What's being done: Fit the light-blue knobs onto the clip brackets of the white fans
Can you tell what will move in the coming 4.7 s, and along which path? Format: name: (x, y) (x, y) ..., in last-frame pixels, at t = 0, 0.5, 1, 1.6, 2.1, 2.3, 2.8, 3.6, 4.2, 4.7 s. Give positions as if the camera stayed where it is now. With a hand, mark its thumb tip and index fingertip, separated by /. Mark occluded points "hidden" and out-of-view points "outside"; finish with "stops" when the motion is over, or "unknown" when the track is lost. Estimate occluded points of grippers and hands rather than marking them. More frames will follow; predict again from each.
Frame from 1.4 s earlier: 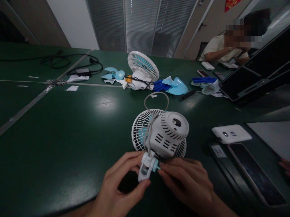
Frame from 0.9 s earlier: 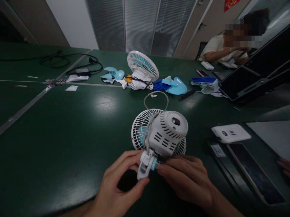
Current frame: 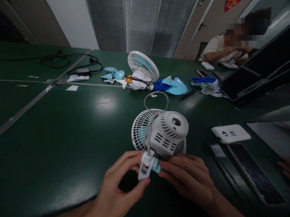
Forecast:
right hand: (163, 170)/(161, 166) (168, 172)/(159, 169) (166, 170)/(160, 168) (162, 169)/(161, 167) (163, 170)/(161, 167) (164, 171)/(161, 169) (162, 168)/(161, 166) (168, 174)/(158, 173) (169, 174)/(159, 170) (168, 174)/(159, 170)

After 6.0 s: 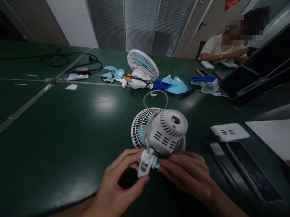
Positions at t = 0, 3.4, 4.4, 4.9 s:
white clip bracket: hidden hidden (69, 131) (104, 156)

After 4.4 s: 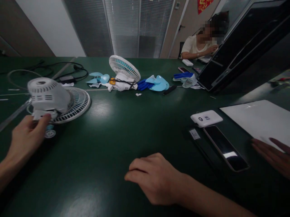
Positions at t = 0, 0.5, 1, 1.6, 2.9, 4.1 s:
white fan: hidden (135, 125) (145, 127) stops
white clip bracket: (50, 134) (85, 151) (121, 169) (108, 160) (126, 154) (126, 156)
light-blue knob: (50, 127) hidden hidden (145, 168) (142, 158) (136, 151)
right hand: (138, 178)/(127, 179) (134, 165)/(134, 163) (136, 172)/(132, 158) (143, 171)/(141, 164) (141, 158)/(138, 152) (151, 163)/(137, 153)

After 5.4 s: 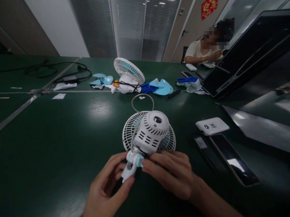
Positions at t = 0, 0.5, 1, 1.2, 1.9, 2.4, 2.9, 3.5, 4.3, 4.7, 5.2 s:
left hand: (132, 176)/(130, 158) (132, 176)/(130, 158) (132, 177)/(130, 159) (132, 176)/(130, 158) (130, 177)/(131, 160) (132, 177)/(133, 161) (131, 176)/(132, 161) (131, 178)/(133, 163) (131, 175)/(133, 161) stops
right hand: (151, 169)/(144, 164) (149, 169)/(145, 164) (147, 168)/(145, 163) (150, 172)/(143, 166) (151, 169)/(142, 164) (148, 167)/(143, 163) (145, 165)/(144, 164) (144, 165)/(146, 167) (147, 168)/(143, 164) (145, 165)/(145, 168) (146, 170)/(143, 164)

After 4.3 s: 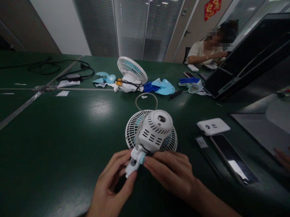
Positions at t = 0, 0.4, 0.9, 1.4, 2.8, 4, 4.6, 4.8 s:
right hand: (150, 164)/(147, 160) (149, 160)/(149, 163) (149, 166)/(147, 160) (151, 168)/(147, 164) (154, 171)/(147, 167) (155, 169)/(147, 163) (152, 166)/(148, 160) (148, 162)/(148, 162)

